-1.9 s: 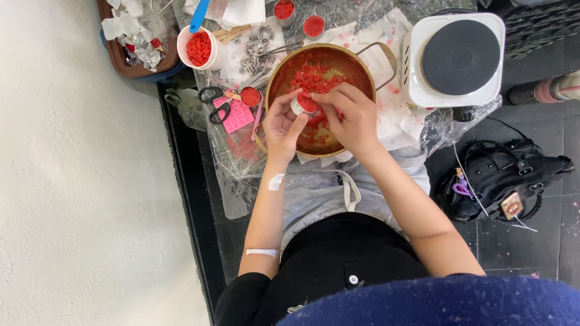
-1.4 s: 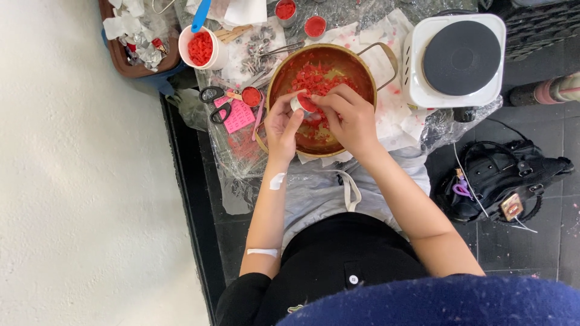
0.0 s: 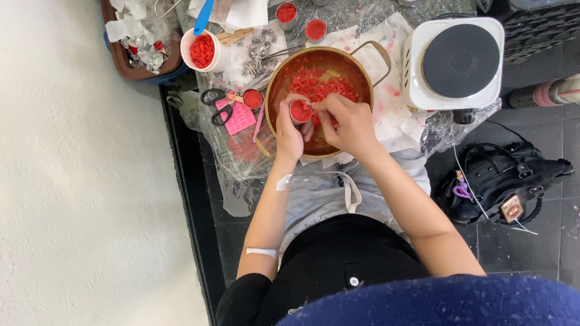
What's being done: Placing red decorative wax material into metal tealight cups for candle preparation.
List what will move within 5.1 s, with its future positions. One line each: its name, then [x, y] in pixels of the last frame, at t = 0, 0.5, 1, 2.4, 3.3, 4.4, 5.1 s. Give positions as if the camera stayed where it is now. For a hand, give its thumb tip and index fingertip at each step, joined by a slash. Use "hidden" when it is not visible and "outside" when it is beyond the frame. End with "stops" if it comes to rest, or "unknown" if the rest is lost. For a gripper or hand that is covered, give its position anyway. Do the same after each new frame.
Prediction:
thin metal pin tool: [309, 105] [309, 108] [308, 101] [310, 90] [300, 102] [303, 105] hidden
left hand: [281, 102]/[309, 106] [286, 99]/[308, 109] [279, 100]/[291, 90] [279, 110]/[291, 100] [296, 117]/[286, 101] [282, 114]/[286, 101] [292, 119]/[294, 106]
right hand: [320, 110]/[319, 109] [320, 114]/[317, 113] [319, 109]/[316, 106] [322, 101]/[320, 91] [318, 112]/[308, 107] stops

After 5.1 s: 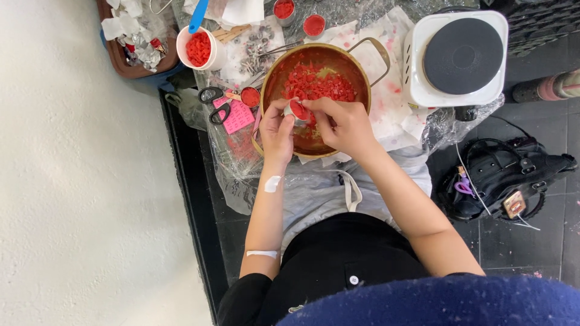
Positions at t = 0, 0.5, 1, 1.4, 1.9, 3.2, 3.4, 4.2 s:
left hand: [290, 116]/[292, 103] [286, 105]/[296, 98] [299, 112]/[296, 92] [290, 113]/[300, 98] [284, 110]/[286, 96] [275, 110]/[295, 124] [280, 110]/[300, 109] [294, 118]/[281, 94]
right hand: [317, 109]/[308, 104] [316, 108]/[306, 100] [319, 105]/[311, 98] [319, 110]/[308, 101] [315, 109]/[306, 102] [318, 100]/[304, 84] [320, 101]/[305, 83] [316, 104]/[314, 99]

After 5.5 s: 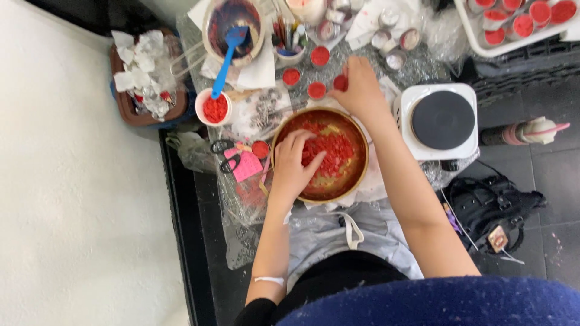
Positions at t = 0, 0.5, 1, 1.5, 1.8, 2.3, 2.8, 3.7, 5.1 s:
metal tealight cup with red wax: [341, 83] [338, 87] [335, 90] [332, 94] stops
metal tealight cup with red wax: [316, 91] [311, 95] [307, 83] [298, 147] [288, 145] [293, 145] [290, 146] [294, 151] [292, 151]
left hand: [323, 154]/[312, 136] [319, 154]/[309, 141] [317, 152]/[306, 137] [301, 146]/[296, 126] [294, 146]/[284, 127] [299, 150]/[291, 132] [292, 151]/[287, 132] [292, 156]/[296, 137] [305, 164]/[287, 145]
right hand: [332, 92]/[348, 73] [308, 109]/[319, 90] [313, 90]/[322, 84] [316, 155]/[329, 149] [315, 151]/[315, 151] [314, 151]/[312, 147] [315, 151]/[309, 144] [311, 158]/[307, 151] [320, 155]/[302, 138]

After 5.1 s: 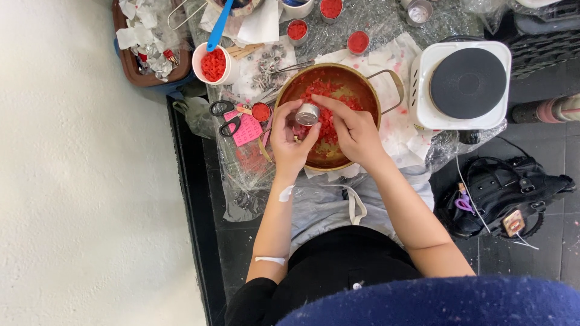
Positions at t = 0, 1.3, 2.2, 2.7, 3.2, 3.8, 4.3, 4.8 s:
left hand: [318, 126]/[299, 103] [316, 126]/[313, 106] [317, 129]/[313, 111] [312, 125]/[308, 109] [311, 125]/[271, 90] [295, 120]/[295, 95] [285, 118]/[304, 106] [287, 119]/[304, 104]
right hand: [336, 117]/[318, 95] [330, 119]/[331, 113] [327, 125]/[324, 123] [338, 116]/[337, 119] [323, 120]/[319, 111] [326, 120]/[323, 112] stops

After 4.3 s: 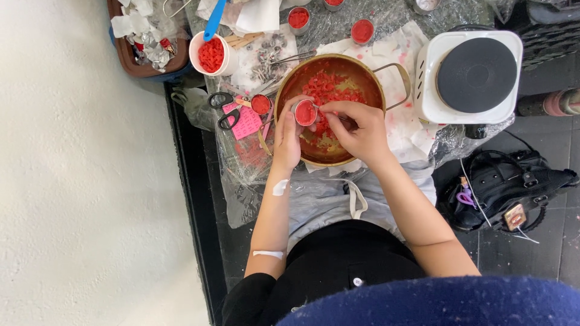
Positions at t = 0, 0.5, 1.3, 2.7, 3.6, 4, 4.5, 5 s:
metal tealight cup with red wax: [304, 112] [304, 112] [302, 112] [324, 108] [347, 77] [359, 62] [354, 83] [325, 102]
metal tealight cup with red wax: [298, 18] [298, 18] [298, 18] [298, 18] [325, 5] [355, 56] [337, 81] [313, 67]
brass pot with red wax pieces: [330, 110] [330, 110] [330, 110] [330, 110] [361, 99] [357, 92] stops
thin metal pin tool: [316, 107] [315, 108] [317, 108] [342, 106] [361, 69] [366, 71] [371, 74] hidden
left hand: [287, 111]/[308, 99] [289, 112]/[307, 97] [285, 112]/[304, 95] [325, 115]/[314, 91] [330, 20]/outside [350, 77]/[352, 44] [331, 93]/[328, 69] [294, 76]/[312, 59]
right hand: [330, 114]/[327, 107] [329, 118]/[325, 110] [331, 115]/[328, 106] [327, 129]/[330, 96] [356, 78]/[358, 57] [368, 75]/[383, 33] [362, 94]/[360, 69] [331, 120]/[342, 94]

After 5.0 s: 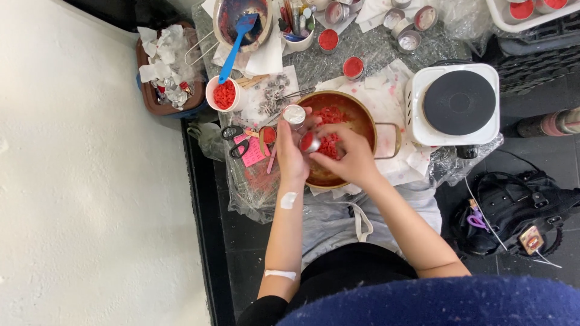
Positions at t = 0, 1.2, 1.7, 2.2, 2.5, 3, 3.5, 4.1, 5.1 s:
metal tealight cup with red wax: [309, 142] [306, 161] [309, 168] [303, 164] [303, 164] [302, 162] [306, 165] hidden [309, 172]
metal tealight cup with red wax: [294, 115] [302, 142] [309, 147] [300, 138] [299, 141] [300, 135] [304, 135] [314, 147] [306, 143]
thin metal pin tool: hidden [311, 136] hidden hidden hidden [311, 141] [313, 146] hidden [316, 152]
left hand: [280, 121]/[296, 106] [287, 131]/[309, 134] [298, 135]/[318, 139] [289, 135]/[311, 130] [289, 138]/[310, 132] [295, 142]/[300, 122] [310, 145]/[302, 121] [322, 160]/[315, 136] [315, 154]/[306, 132]
right hand: [316, 158]/[324, 135] [323, 144]/[321, 138] [325, 137]/[324, 132] [333, 139]/[312, 122] [331, 141]/[311, 119] [322, 141]/[318, 132] [322, 149]/[321, 144] [329, 140]/[327, 137] [325, 153]/[323, 149]

